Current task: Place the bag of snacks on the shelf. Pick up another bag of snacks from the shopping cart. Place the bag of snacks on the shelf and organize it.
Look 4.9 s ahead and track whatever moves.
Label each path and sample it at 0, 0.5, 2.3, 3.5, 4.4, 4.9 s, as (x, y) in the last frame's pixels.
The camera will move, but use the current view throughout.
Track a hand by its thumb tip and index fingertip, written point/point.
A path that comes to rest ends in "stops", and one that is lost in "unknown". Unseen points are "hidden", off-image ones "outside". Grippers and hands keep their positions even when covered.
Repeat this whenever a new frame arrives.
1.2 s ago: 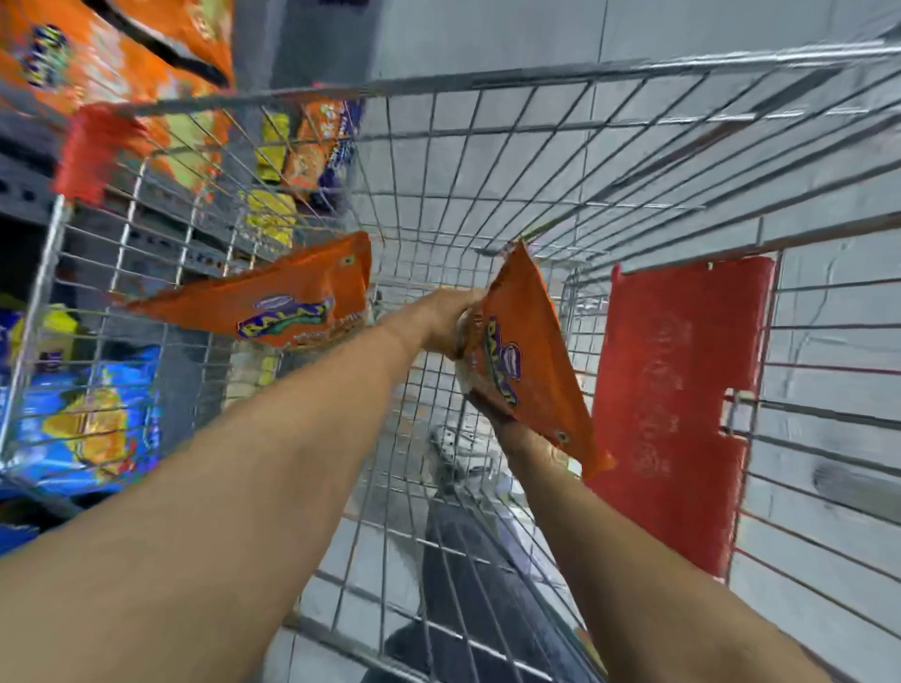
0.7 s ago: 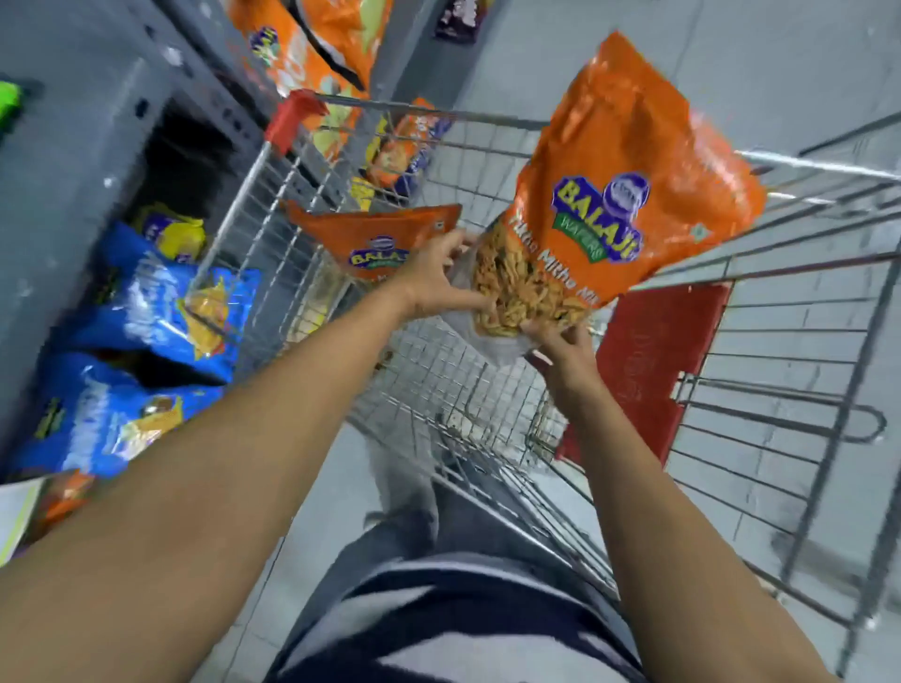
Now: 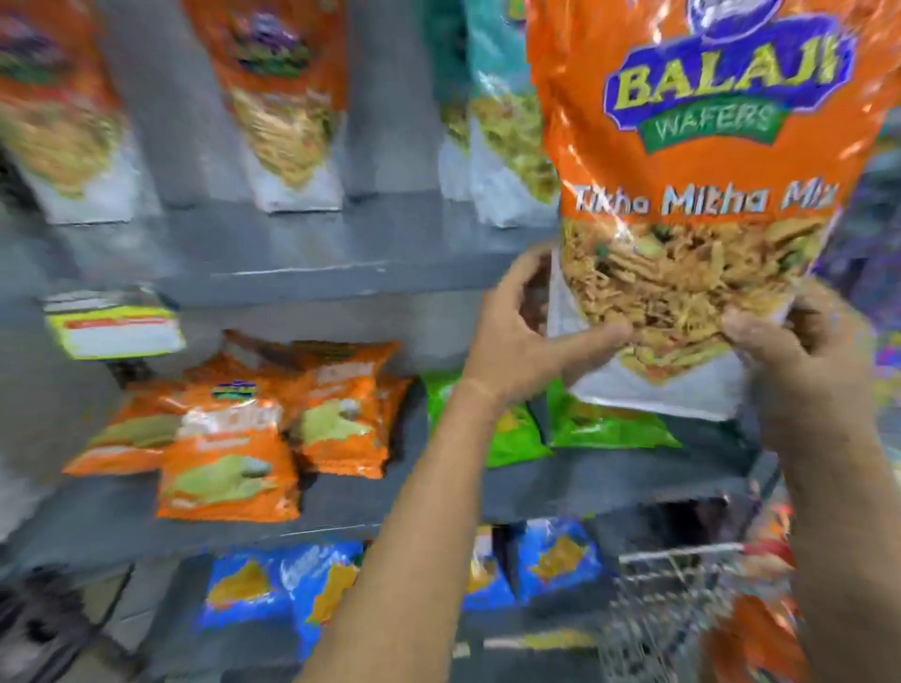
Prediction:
orange Balaji Tikha Mitha Mix bag: (690, 183) (307, 29) hidden (183, 57) stops
orange Balaji Tikha Mitha Mix bag: (753, 645) hidden outside (317, 141) (40, 77) outside
left hand: (614, 336)/(582, 273) (315, 159)/(286, 108) outside/(715, 676) (244, 253)/(240, 227) outside outside
right hand: (729, 313)/(730, 286) (368, 145)/(381, 133) outside (308, 255)/(341, 229) (98, 135)/(142, 146) (40, 176)/(90, 165)

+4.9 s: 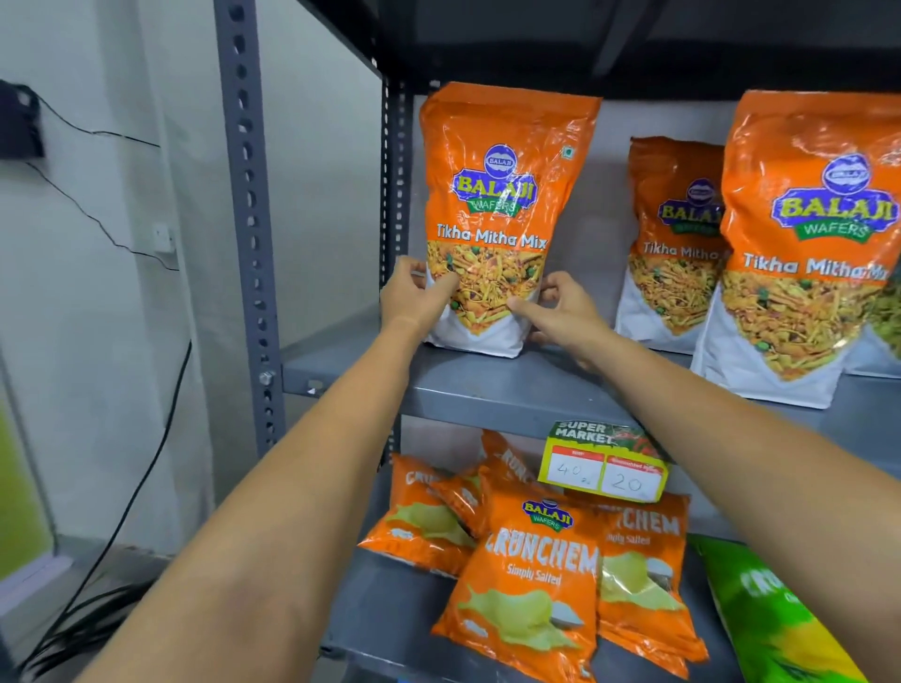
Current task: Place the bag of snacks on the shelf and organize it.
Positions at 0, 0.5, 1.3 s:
orange Balaji Tikha Mitha Mix bag: (805, 246) (805, 246) (780, 241)
left hand: (451, 277)/(432, 270) (437, 269)/(413, 266) (697, 334)/(659, 301)
right hand: (506, 296)/(532, 290) (530, 334)/(543, 329) (759, 340)/(773, 336)

